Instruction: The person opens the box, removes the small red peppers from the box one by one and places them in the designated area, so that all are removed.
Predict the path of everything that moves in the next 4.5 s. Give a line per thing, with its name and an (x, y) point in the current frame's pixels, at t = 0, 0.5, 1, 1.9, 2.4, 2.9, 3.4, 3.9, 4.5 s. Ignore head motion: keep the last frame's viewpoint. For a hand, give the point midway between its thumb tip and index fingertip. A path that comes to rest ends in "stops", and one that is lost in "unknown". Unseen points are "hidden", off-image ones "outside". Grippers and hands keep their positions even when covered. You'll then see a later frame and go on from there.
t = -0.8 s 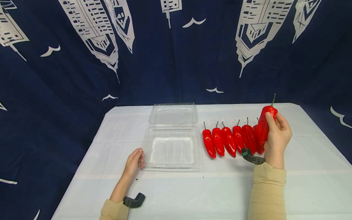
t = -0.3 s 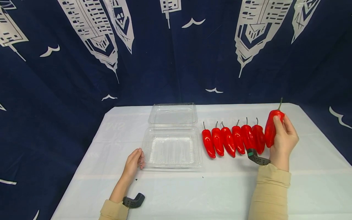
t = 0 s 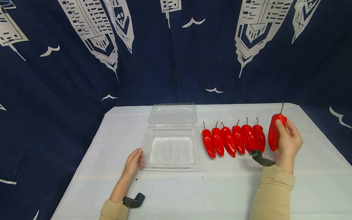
red chili pepper: (276, 131) (276, 136) (273, 139) (269, 139) (269, 139) (268, 138) (268, 139) (267, 135) (267, 135)
right hand: (286, 119) (284, 124) (280, 128) (278, 130) (277, 132) (279, 131) (280, 131) (282, 128) (270, 120)

